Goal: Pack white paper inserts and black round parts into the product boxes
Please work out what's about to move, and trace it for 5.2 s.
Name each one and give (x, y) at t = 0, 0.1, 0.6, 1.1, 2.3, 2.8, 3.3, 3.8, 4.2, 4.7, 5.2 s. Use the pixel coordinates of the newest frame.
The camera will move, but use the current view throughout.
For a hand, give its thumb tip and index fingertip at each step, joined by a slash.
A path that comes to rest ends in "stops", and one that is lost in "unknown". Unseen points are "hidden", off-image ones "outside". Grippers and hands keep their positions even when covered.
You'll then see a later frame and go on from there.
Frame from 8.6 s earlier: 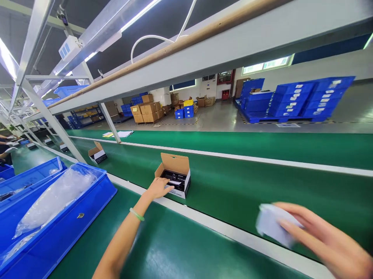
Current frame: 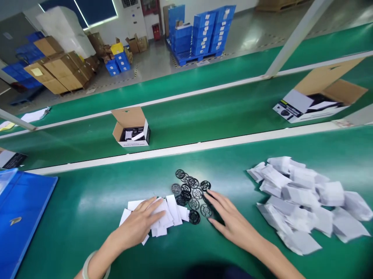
white paper insert: hidden hidden (171, 230) (221, 249) hidden hidden hidden (222, 231) (243, 241) (265, 249) (265, 249)
black round part: (206, 210) (204, 205) (215, 221) (230, 257) hidden hidden hidden (238, 238) (258, 243) hidden hidden
small white wrapped packet: hidden hidden hidden hidden (236, 193) (252, 190) (269, 188) (283, 199) (281, 213) (260, 209) (275, 232)
small white wrapped packet: hidden hidden hidden hidden hidden hidden (258, 187) (262, 202) (264, 216) (250, 215) (250, 215)
left hand: (146, 221)/(165, 213) (147, 216)/(162, 209) (168, 230)/(178, 220) (241, 257)/(235, 261) unknown
right hand: (212, 213)/(204, 195) (208, 210)/(200, 196) (216, 221)/(211, 223) (314, 228)/(327, 203) (246, 204)/(238, 193) unknown

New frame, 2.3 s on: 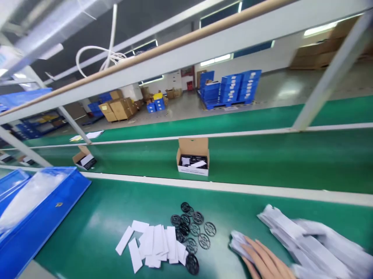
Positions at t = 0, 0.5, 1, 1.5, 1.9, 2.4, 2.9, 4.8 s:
white paper insert: hidden hidden hidden (212, 278) outside outside stops
small white wrapped packet: (240, 243) (257, 245) (278, 247) (288, 260) (282, 275) (264, 269) outside hidden
small white wrapped packet: hidden hidden (263, 241) (258, 254) (258, 271) (245, 267) (245, 267) hidden

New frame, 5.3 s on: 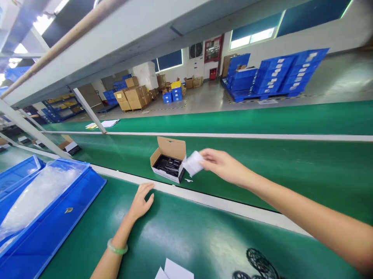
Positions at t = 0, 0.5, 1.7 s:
small white wrapped packet: (193, 164) (171, 162) (211, 174)
left hand: (152, 194)/(156, 187) (154, 199)/(158, 197) outside
right hand: (197, 160)/(194, 160) (174, 160)/(172, 159) outside

